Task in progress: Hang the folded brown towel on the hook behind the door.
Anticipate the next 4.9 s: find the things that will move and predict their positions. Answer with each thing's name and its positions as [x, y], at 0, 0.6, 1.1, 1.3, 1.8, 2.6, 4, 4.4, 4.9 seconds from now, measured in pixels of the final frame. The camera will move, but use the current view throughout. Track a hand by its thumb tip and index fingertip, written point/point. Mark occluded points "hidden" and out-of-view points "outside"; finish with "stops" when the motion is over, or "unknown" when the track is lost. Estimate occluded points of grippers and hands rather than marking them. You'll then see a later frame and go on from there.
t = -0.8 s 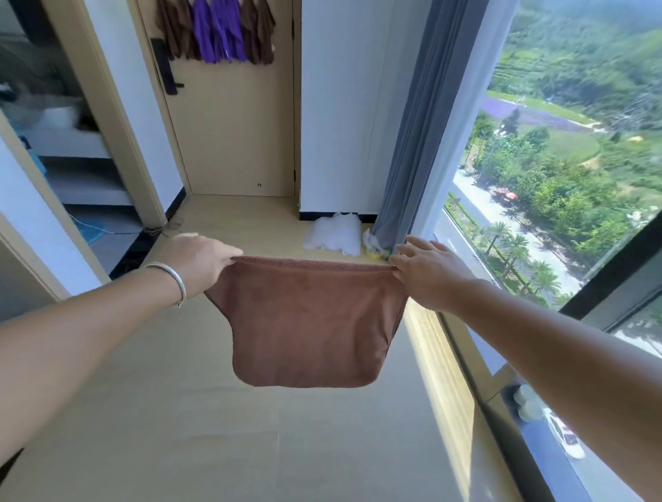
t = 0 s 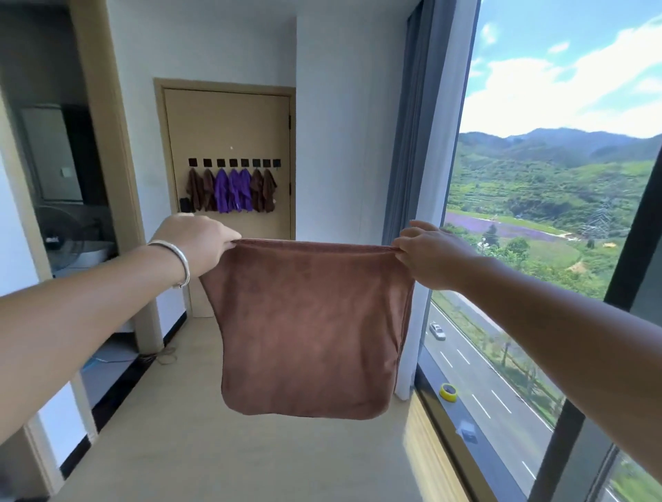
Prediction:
folded brown towel: [311, 326] [229, 275] [210, 241] [218, 241] [251, 225] [249, 211] [260, 200] [257, 197] [262, 190]
left hand: [232, 233]/[234, 244] [162, 186]/[156, 199] [148, 181]/[145, 192] [163, 181]/[156, 191] [209, 176]/[203, 183] [219, 171]/[215, 176] [239, 175]/[236, 179] [237, 173]/[236, 177] [245, 171]/[249, 171]
right hand: [395, 250]/[393, 252] [301, 205]/[295, 204] [264, 192]/[265, 194] [265, 189]/[266, 191] [286, 181]/[284, 182] [279, 174]/[278, 175] [280, 178]/[278, 179] [275, 175]/[276, 177] [283, 173]/[281, 175]

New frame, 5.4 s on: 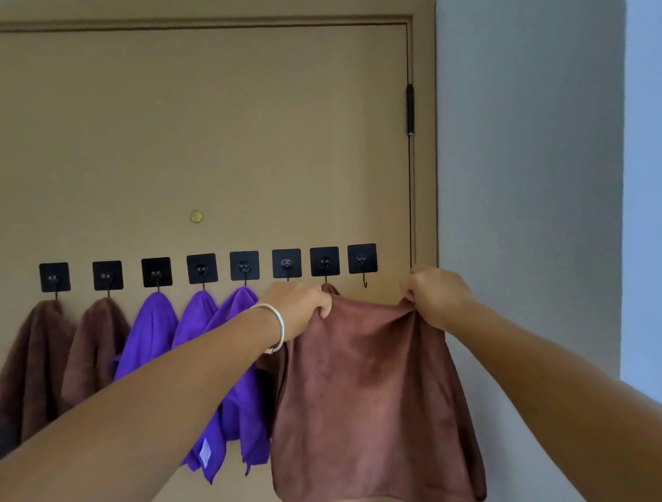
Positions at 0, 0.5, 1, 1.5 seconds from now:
folded brown towel: [372, 404] [367, 347] [362, 366] [367, 375]
left hand: [293, 305]/[324, 311] [326, 279]/[350, 264] [344, 301]/[352, 301] [350, 332]/[354, 318]
right hand: [428, 294]/[420, 303] [403, 280]/[395, 268] [388, 317]/[382, 299] [383, 335]/[381, 326]

